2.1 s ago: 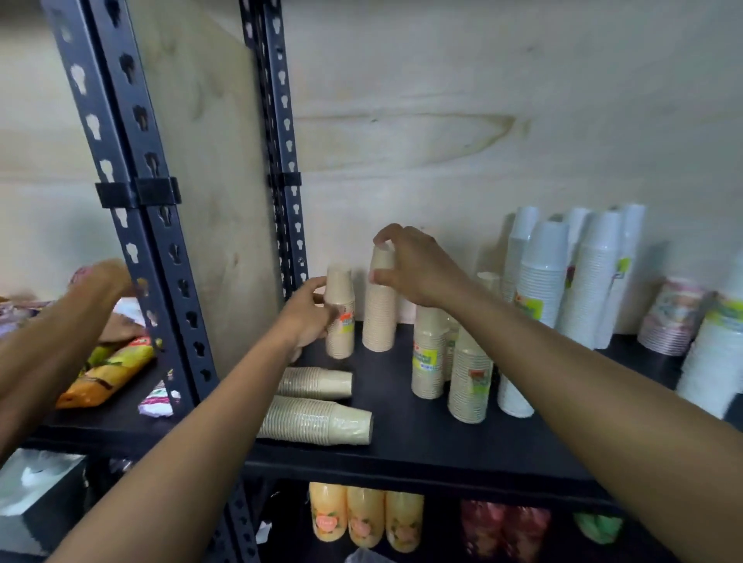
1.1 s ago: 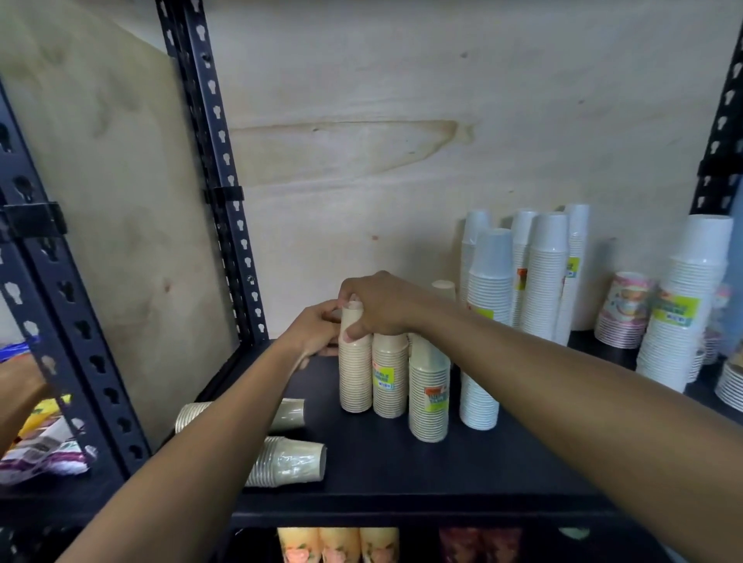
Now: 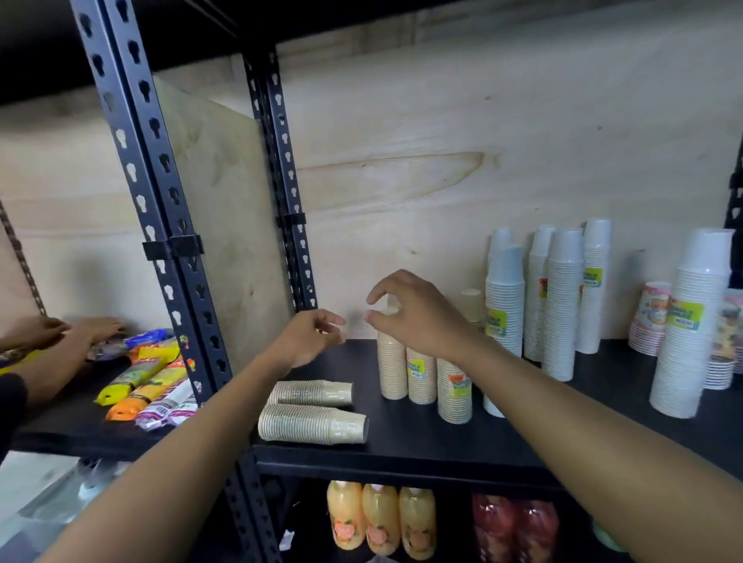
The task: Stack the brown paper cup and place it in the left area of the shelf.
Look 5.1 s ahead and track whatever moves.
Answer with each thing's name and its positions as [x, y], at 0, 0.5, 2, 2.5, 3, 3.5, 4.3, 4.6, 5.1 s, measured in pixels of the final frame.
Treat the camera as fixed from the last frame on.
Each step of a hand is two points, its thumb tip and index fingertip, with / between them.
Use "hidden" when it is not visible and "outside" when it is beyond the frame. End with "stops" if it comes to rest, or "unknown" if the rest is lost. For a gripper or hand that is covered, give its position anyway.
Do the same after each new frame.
brown paper cup stack: [310, 394] [314, 393] [410, 374] [413, 382] [413, 383] [414, 382] [412, 375] [340, 363] [303, 348]
brown paper cup stack: [313, 425] [312, 425] [478, 385] [481, 393] [480, 393] [480, 394] [480, 396] [444, 392] [338, 357]
left hand: [344, 336]/[346, 325] [307, 384]/[319, 367] [412, 377]/[395, 356] [416, 387]/[398, 362] [418, 395]/[388, 366] [420, 418]/[387, 393] [432, 396]/[394, 376] [357, 382]/[327, 360] [306, 363]/[292, 339]
right hand: [366, 316]/[370, 305] [336, 453]/[336, 395] [481, 364]/[487, 341] [478, 371]/[487, 346] [496, 386]/[504, 364] [515, 440]/[519, 403] [482, 433]/[492, 397] [434, 436]/[458, 395] [333, 383]/[350, 358]

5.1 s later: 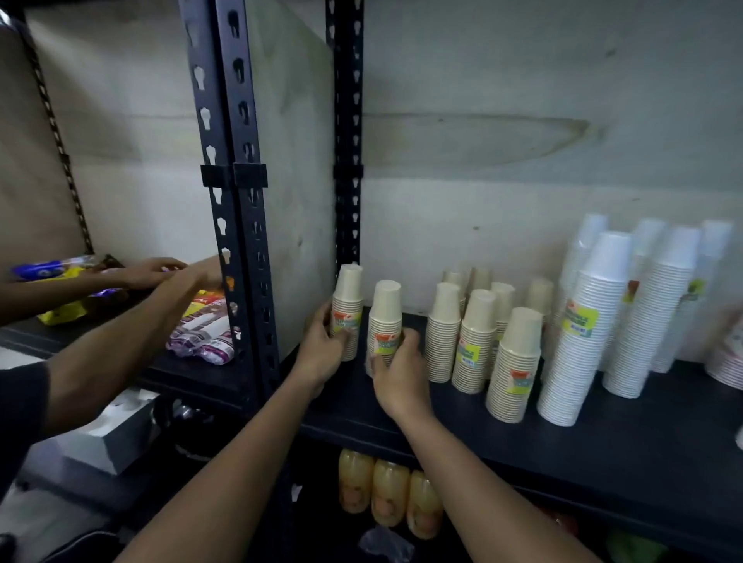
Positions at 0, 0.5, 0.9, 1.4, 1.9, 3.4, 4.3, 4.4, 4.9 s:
brown paper cup stack: [442, 332] [442, 332] [442, 332] [442, 332] [442, 332] [442, 332] [438, 335] [430, 334] [360, 297]
brown paper cup stack: [514, 364] [514, 364] [514, 364] [514, 364] [514, 364] [514, 364] [513, 364] [502, 358] [407, 312]
brown paper cup stack: [346, 311] [365, 297] [375, 289] [374, 290] [374, 289] [384, 280] stops
brown paper cup stack: [384, 327] [392, 301] [402, 292] [402, 292] [402, 292] [409, 279] stops
left hand: [348, 328]/[335, 300] [366, 311]/[356, 288] [383, 311]/[368, 285] [379, 314]/[367, 286] [380, 313]/[369, 287] [440, 359]/[423, 320] [441, 366]/[423, 329] [436, 363]/[417, 329] [372, 320]/[349, 296]
right hand: [376, 354]/[397, 331] [381, 321]/[405, 303] [385, 315]/[415, 296] [397, 318]/[415, 301] [399, 317]/[415, 303] [515, 403]/[549, 378] [498, 396]/[527, 366] [488, 393]/[515, 363] [397, 336]/[419, 315]

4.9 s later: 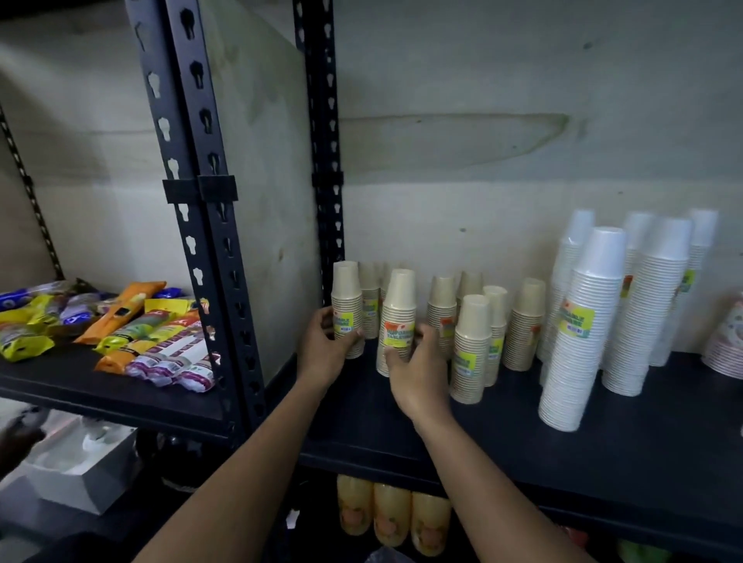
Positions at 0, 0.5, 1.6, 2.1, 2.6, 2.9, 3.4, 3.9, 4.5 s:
brown paper cup stack: [442, 316] [442, 316] [442, 316] [442, 316] [442, 316] [442, 316] [440, 314] [439, 316] [367, 314]
brown paper cup stack: [347, 309] [356, 312] [357, 312] [358, 310] [367, 300] stops
brown paper cup stack: [470, 349] [470, 349] [470, 349] [470, 349] [470, 349] [471, 348] [467, 341] [468, 342] [426, 332]
brown paper cup stack: [397, 323] [385, 313] [386, 312] [385, 312] [393, 306] stops
left hand: [361, 332]/[336, 309] [372, 334]/[345, 311] [362, 340]/[345, 311] [364, 340]/[344, 310] [386, 339]/[377, 326] [436, 347]/[420, 329] [448, 335]/[420, 312] [448, 334]/[430, 320] [380, 338]/[358, 313]
right hand: [388, 348]/[410, 325] [376, 336]/[399, 323] [379, 338]/[398, 326] [367, 346]/[400, 317] [426, 365]/[431, 353] [472, 378]/[499, 356] [454, 370]/[494, 345] [454, 372]/[490, 345] [413, 358]/[443, 329]

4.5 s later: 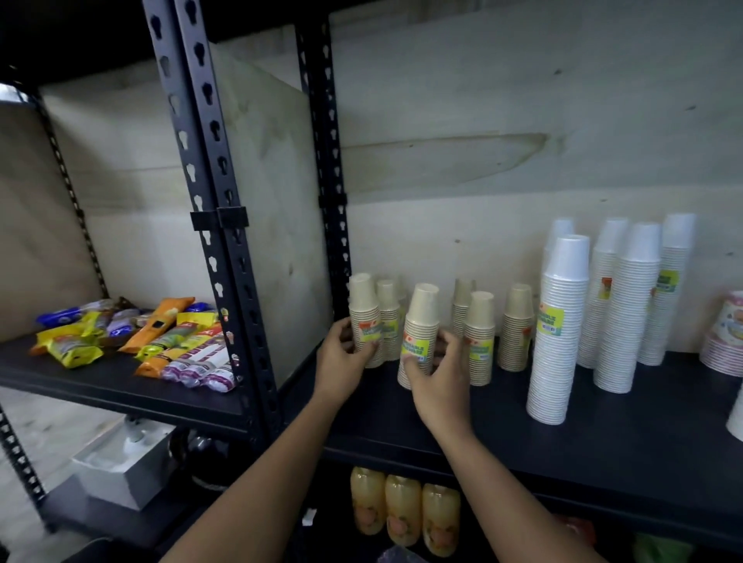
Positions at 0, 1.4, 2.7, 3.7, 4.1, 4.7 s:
brown paper cup stack: [419, 335] [382, 332] [382, 317] stops
brown paper cup stack: [479, 339] [479, 339] [477, 332] [473, 336] [469, 328] [439, 345]
brown paper cup stack: [462, 309] [462, 309] [462, 309] [459, 309] [447, 308] [386, 342]
left hand: [378, 342]/[358, 320] [351, 346]/[343, 322] [429, 330]/[426, 314] [465, 336]/[455, 311] [453, 330]/[443, 306] [393, 364]/[372, 333]
right hand: [405, 358]/[433, 332] [380, 350]/[395, 333] [449, 339]/[480, 310] [468, 345]/[496, 318] [466, 340]/[495, 315] [435, 358]/[463, 331]

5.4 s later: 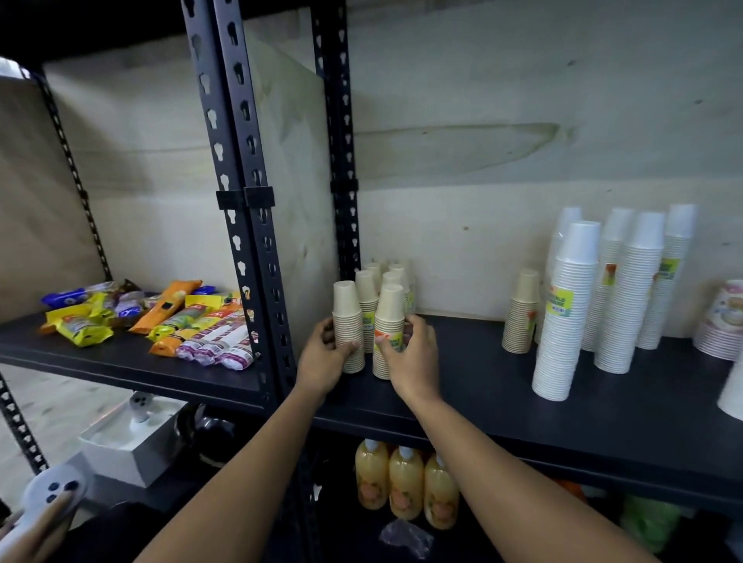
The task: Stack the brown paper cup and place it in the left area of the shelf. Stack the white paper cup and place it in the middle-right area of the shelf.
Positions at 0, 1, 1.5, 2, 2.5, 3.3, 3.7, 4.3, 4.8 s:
brown paper cup stack: [348, 327] [351, 324] [356, 324] [358, 325] [358, 324] [359, 315] stops
brown paper cup stack: [521, 312] [521, 312] [521, 312] [521, 312] [521, 312] [521, 312] [521, 312] [520, 310] [499, 289]
brown paper cup stack: hidden hidden hidden hidden hidden hidden hidden [583, 329] [634, 300]
left hand: [357, 343]/[336, 319] [371, 353]/[342, 323] [364, 358]/[345, 328] [370, 357]/[347, 326] [360, 347]/[327, 320] [518, 311]/[498, 299] [522, 325]/[501, 310] [538, 324]/[516, 306] [518, 307]/[486, 283]
right hand: [380, 336]/[404, 314] [382, 351]/[403, 322] [382, 353]/[401, 327] [383, 354]/[401, 326] [395, 346]/[413, 320] [593, 317]/[587, 304] [615, 341]/[616, 322] [566, 335]/[571, 310] [629, 314]/[643, 288]

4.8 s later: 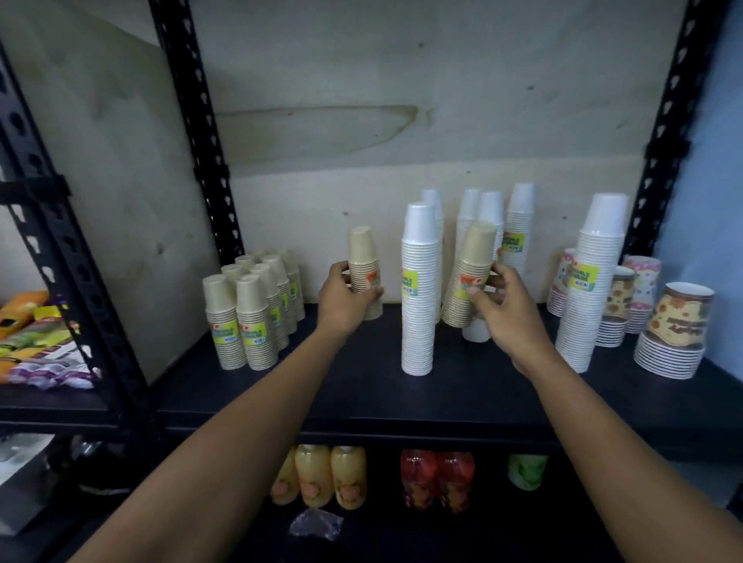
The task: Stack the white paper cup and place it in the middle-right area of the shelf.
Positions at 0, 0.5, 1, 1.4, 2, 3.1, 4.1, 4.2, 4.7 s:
brown paper cup stack: [365, 273] [296, 268] [193, 322] [200, 346] [208, 339] stops
brown paper cup stack: [469, 275] [449, 254] [281, 320] [240, 342] stops
left hand: [382, 289]/[355, 268] [317, 288]/[279, 264] [218, 338]/[175, 317] [216, 366]/[189, 339] [208, 361]/[192, 327] [226, 367]/[180, 334] [402, 325]/[394, 291] [410, 337]/[402, 298] [412, 352]/[418, 317]
right hand: [469, 289]/[482, 263] [450, 267]/[466, 235] [281, 334]/[301, 300] [238, 356]/[259, 325] [237, 367]/[264, 330] [230, 367]/[265, 332] [478, 301]/[487, 284] [489, 306]/[500, 287] [481, 311]/[494, 284]

